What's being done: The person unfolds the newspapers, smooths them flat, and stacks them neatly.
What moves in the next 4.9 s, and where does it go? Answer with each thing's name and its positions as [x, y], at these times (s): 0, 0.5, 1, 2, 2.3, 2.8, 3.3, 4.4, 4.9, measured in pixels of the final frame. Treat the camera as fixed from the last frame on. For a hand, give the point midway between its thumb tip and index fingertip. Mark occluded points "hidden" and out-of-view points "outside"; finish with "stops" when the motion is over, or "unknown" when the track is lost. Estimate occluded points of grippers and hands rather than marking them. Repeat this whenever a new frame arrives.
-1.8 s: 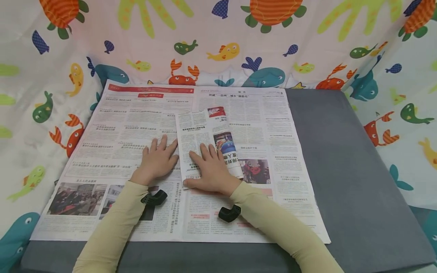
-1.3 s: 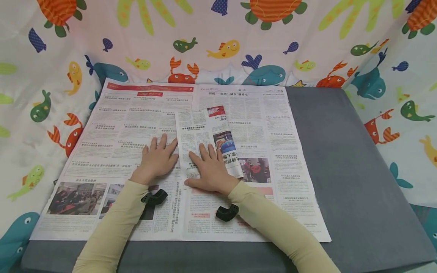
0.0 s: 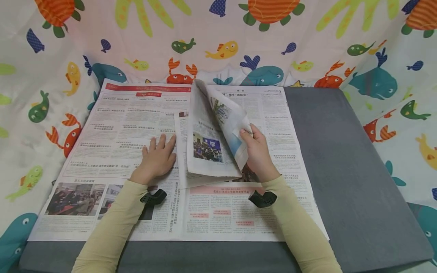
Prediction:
newspaper with colorful city photos: [214, 136] [226, 139] [229, 141] [234, 143] [232, 142] [231, 144] [221, 146] stops
right hand: [240, 125] [263, 130] unknown

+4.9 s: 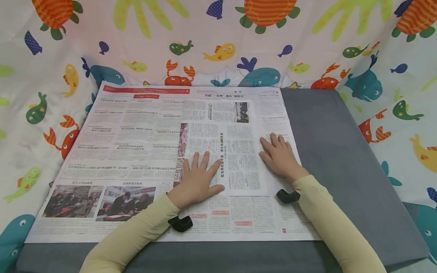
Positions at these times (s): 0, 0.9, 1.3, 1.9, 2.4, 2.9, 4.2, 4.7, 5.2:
newspaper with colorful city photos: [217, 144] [218, 143] [218, 144] [218, 144] [218, 143] [219, 141] hidden hidden [179, 146]

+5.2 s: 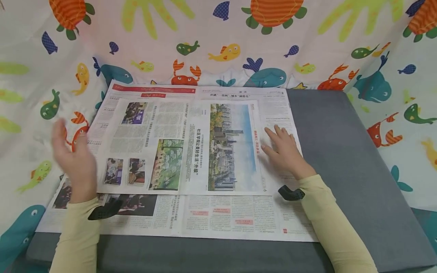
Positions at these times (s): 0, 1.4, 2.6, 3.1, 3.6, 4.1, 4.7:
newspaper with colorful city photos: [183, 145] [183, 146] [197, 153] [207, 152] hidden hidden [207, 151]
right hand: [264, 138] [227, 145] [218, 212] [215, 213] [242, 168] [262, 146] [262, 146]

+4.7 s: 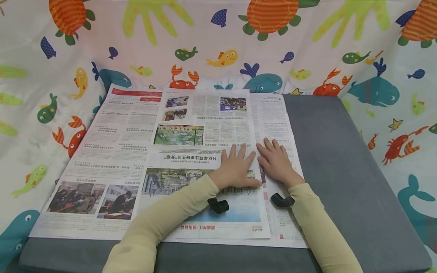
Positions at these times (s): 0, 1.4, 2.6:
left hand: [258, 166] [254, 163] [236, 143]

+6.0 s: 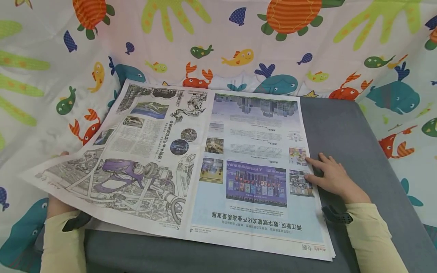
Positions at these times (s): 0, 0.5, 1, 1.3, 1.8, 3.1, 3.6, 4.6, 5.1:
right hand: [307, 167] [307, 156] [278, 145] [271, 154] [270, 156] unknown

